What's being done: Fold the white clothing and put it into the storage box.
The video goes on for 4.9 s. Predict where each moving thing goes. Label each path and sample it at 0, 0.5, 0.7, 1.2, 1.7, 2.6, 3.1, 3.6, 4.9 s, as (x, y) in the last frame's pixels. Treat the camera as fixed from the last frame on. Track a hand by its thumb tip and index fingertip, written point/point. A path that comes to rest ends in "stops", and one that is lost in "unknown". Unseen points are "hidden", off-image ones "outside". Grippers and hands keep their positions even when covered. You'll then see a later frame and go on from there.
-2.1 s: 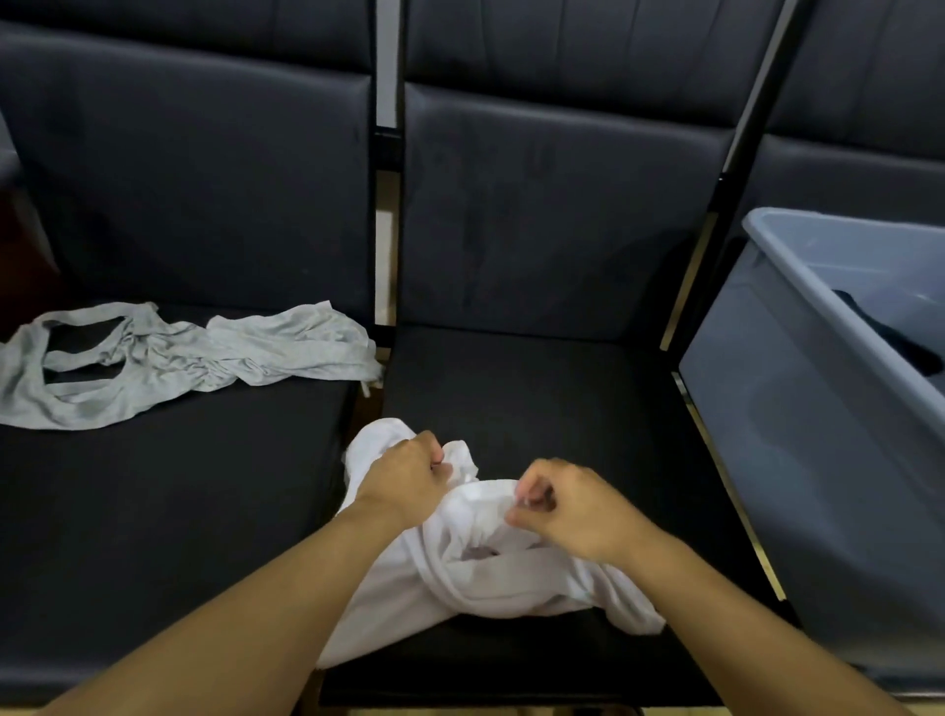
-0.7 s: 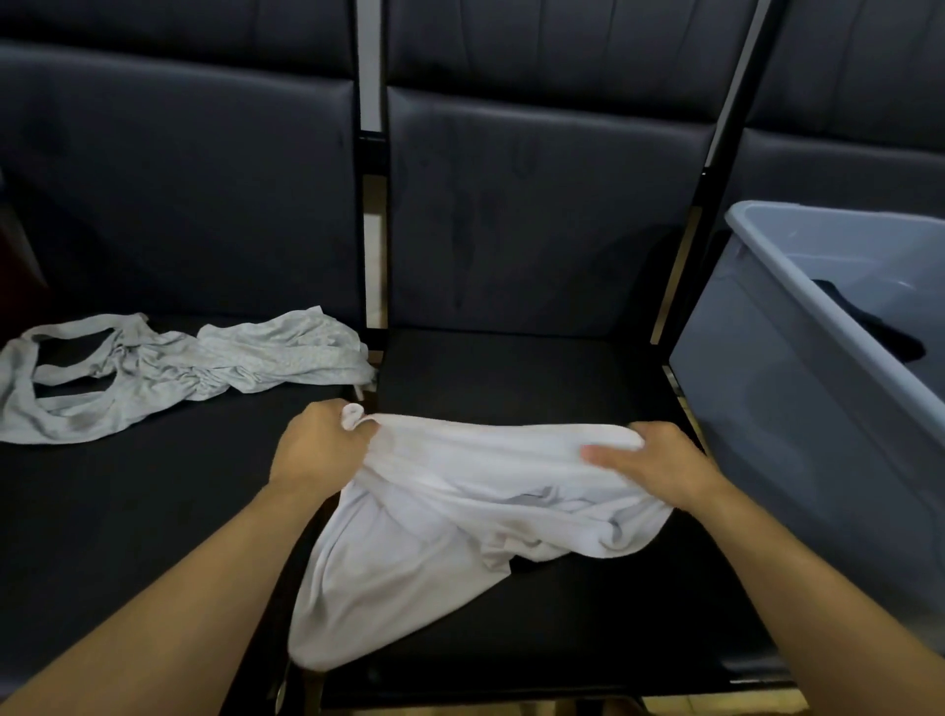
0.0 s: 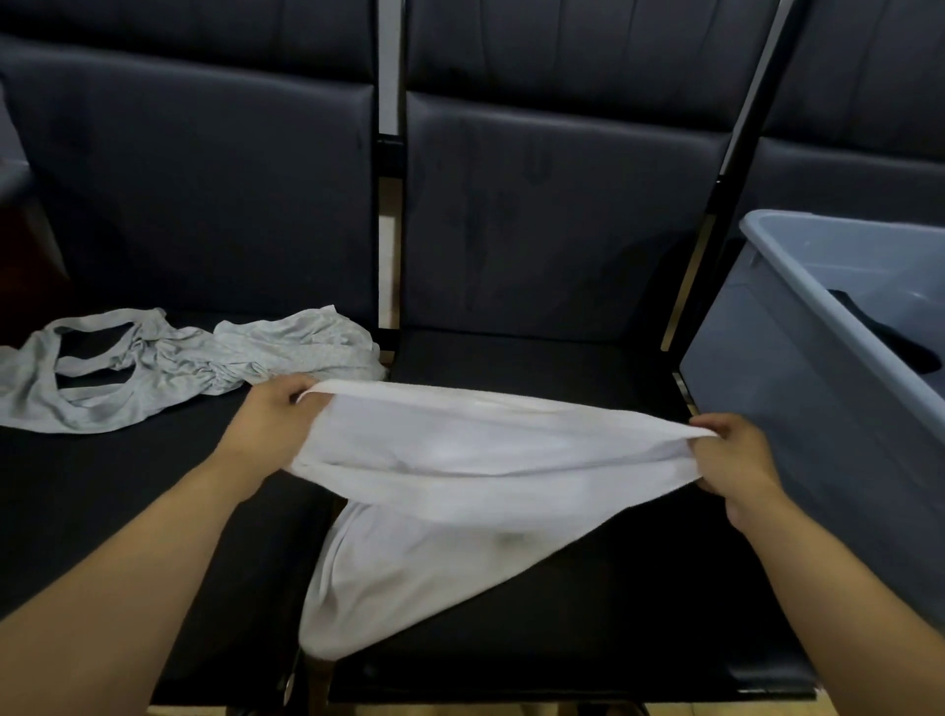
white tank top: (470, 495) (476, 508) (474, 510) (452, 508) (494, 161) (604, 232) (620, 13) (545, 309) (471, 554)
left hand: (326, 390)/(336, 399) (340, 462)/(303, 467) (333, 491)/(306, 486) (258, 461)/(285, 447) outside outside outside (96, 72)/(179, 101) (221, 469)/(237, 510)
right hand: (704, 442)/(687, 422) (741, 448)/(715, 431) (730, 455)/(704, 431) (682, 455)/(648, 444) outside outside outside outside/(943, 217) (783, 523)/(744, 522)

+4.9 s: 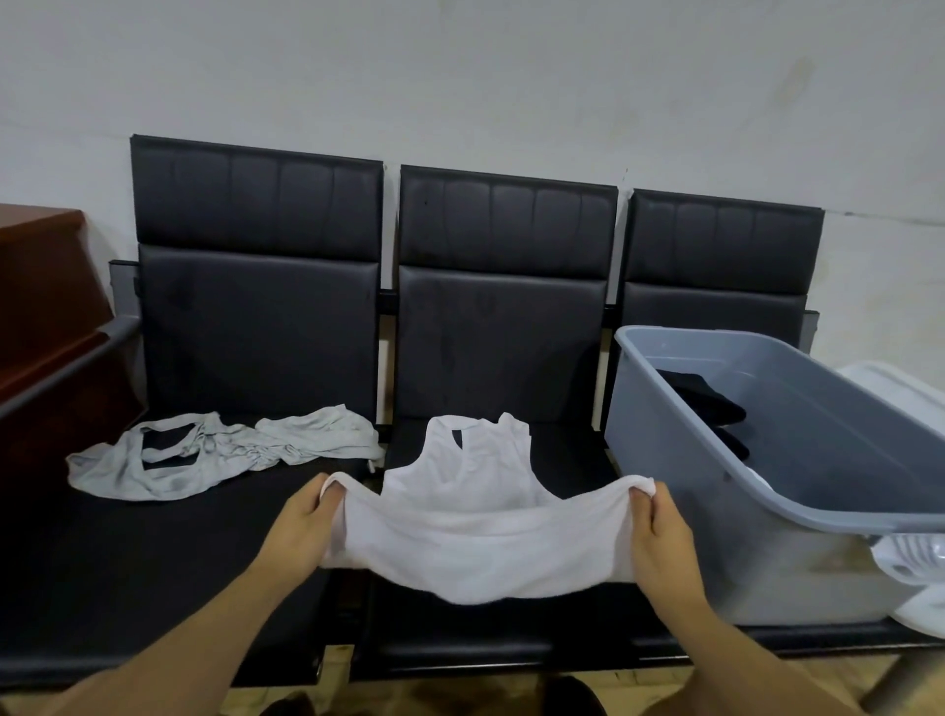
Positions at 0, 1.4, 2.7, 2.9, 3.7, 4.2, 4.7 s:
white tank top: (480, 524) (492, 517) (508, 540) (498, 546) (508, 555) (517, 550) (517, 522)
left hand: (340, 485)/(344, 513) (399, 423)/(392, 446) (473, 523)/(499, 509) (444, 528)/(480, 519) (453, 515)/(422, 519) (455, 485)/(451, 499) (451, 494)/(452, 461)
right hand: (638, 489)/(625, 496) (578, 437)/(594, 444) (536, 512)/(560, 495) (523, 526)/(554, 513) (555, 522)/(588, 530) (574, 492)/(581, 507) (563, 497)/(582, 464)

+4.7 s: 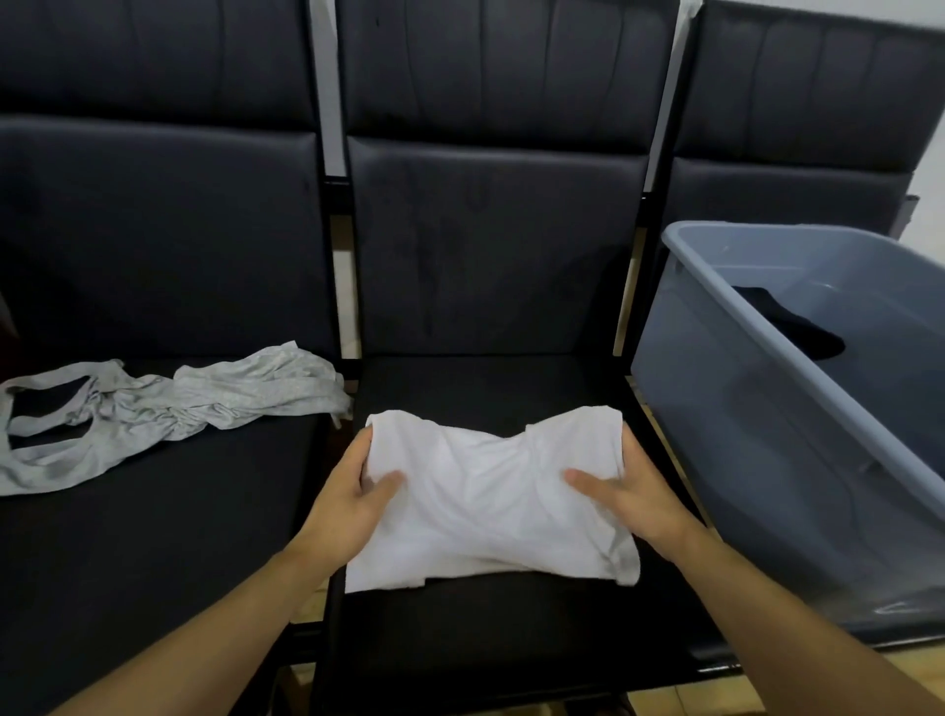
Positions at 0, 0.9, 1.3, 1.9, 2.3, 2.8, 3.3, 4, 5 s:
white tank top: (495, 502) (477, 525) (465, 553) (468, 545) (443, 494) (441, 541) (429, 533) (440, 525) outside
left hand: (400, 468)/(401, 421) (463, 585)/(478, 553) (419, 509)/(412, 493) (436, 508)/(412, 528) (395, 437)/(396, 437) (387, 478)/(369, 460) (417, 550)/(436, 511) (417, 501)/(387, 478) (915, 365)/(872, 351)
right hand: (559, 467)/(585, 415) (510, 507)/(483, 491) (495, 513)/(490, 514) (488, 503)/(517, 525) (485, 446)/(483, 434) (468, 492)/(504, 466) (444, 520)/(439, 489) (465, 493)/(480, 489) outside

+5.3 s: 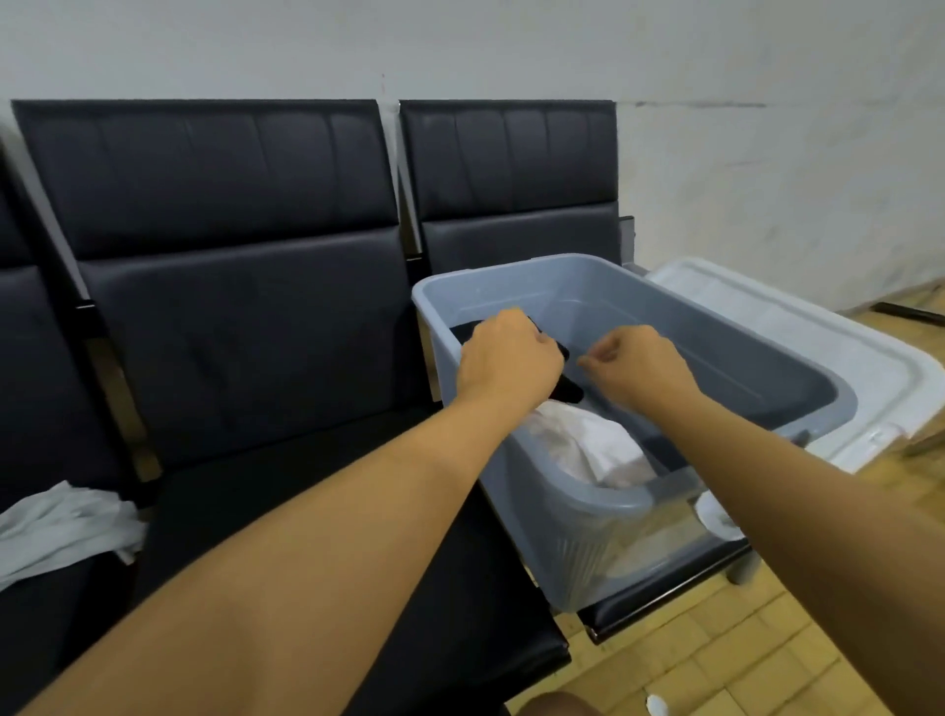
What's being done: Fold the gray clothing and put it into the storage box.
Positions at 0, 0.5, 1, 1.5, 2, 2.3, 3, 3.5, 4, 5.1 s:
gray tank top: (62, 531) (62, 531) (62, 531) outside (66, 562) (150, 613) (181, 644) (156, 639) (129, 660) outside
left hand: (534, 336)/(530, 358) (123, 497)/(132, 509) outside outside (15, 671)/(9, 642) (120, 676)/(113, 670) outside outside outside outside
right hand: (583, 359)/(591, 377) (169, 456)/(173, 463) (18, 565)/(25, 530) (17, 536)/(25, 538) (248, 367)/(250, 366) (382, 445)/(388, 452) (127, 609)/(102, 595) (111, 628)/(92, 618) (7, 669)/(51, 693) (78, 434)/(102, 428)

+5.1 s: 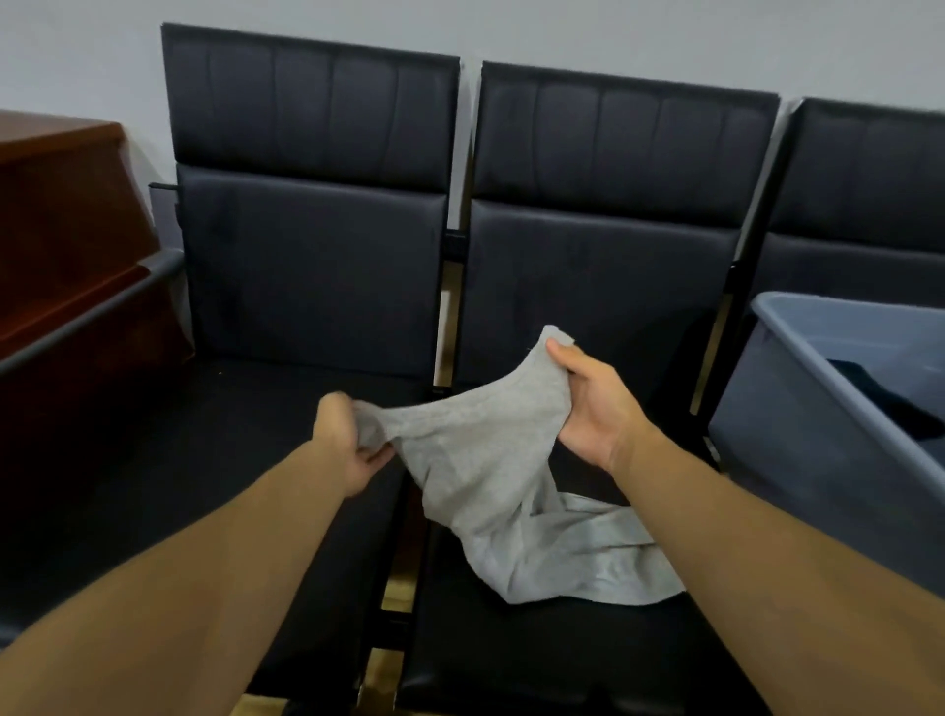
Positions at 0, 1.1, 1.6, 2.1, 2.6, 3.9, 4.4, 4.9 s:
gray tank top: (509, 495) (628, 211) (726, 199) (626, 334) (611, 319) hidden hidden (618, 420)
left hand: (361, 407)/(382, 409) outside unknown
right hand: (542, 344)/(530, 343) outside unknown

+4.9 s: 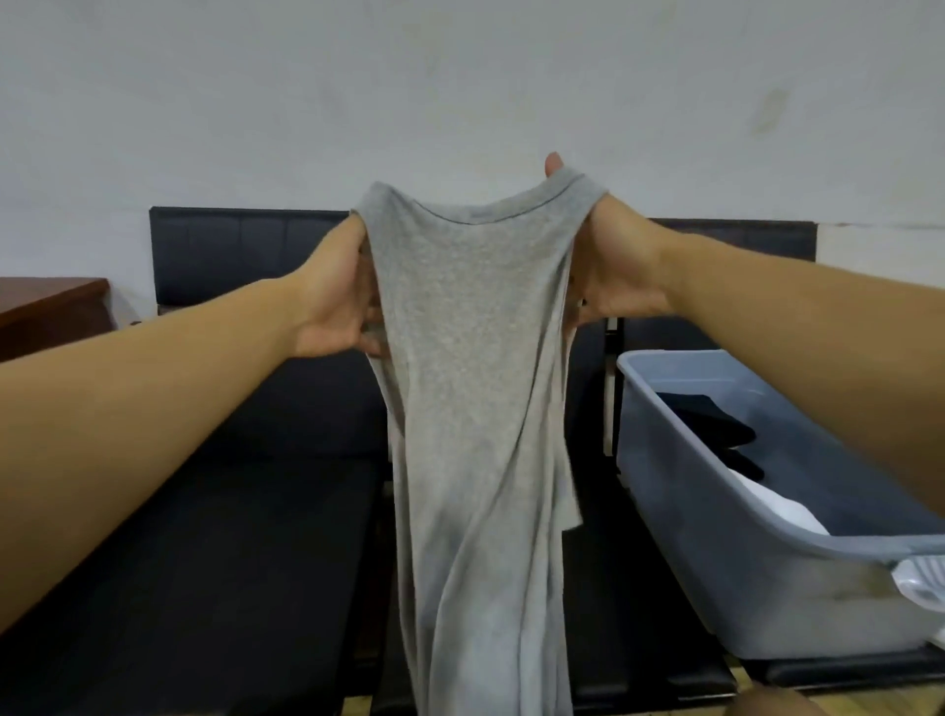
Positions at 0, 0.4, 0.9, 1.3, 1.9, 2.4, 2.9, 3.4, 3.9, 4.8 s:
gray tank top: (480, 450) (504, 439) (492, 464) (486, 504) (501, 576) (494, 607) (508, 610) (505, 556) (502, 536) (520, 536)
left hand: (386, 205)/(437, 263) (390, 143)/(436, 205) (403, 213)/(435, 265) (434, 343)/(445, 363) (450, 435)/(458, 454) (446, 627)/(437, 622) (487, 544)/(462, 531) (492, 545)/(465, 542) (502, 498)/(503, 477) (450, 585)/(451, 586)
right hand: (554, 161)/(500, 251) (564, 93)/(526, 161) (549, 189)/(527, 245) (519, 338)/(511, 352) (531, 415)/(514, 450) (545, 637)/(550, 638) (512, 536)/(495, 518) (504, 537)/(483, 512) (518, 512)/(519, 495) (583, 644)/(576, 606)

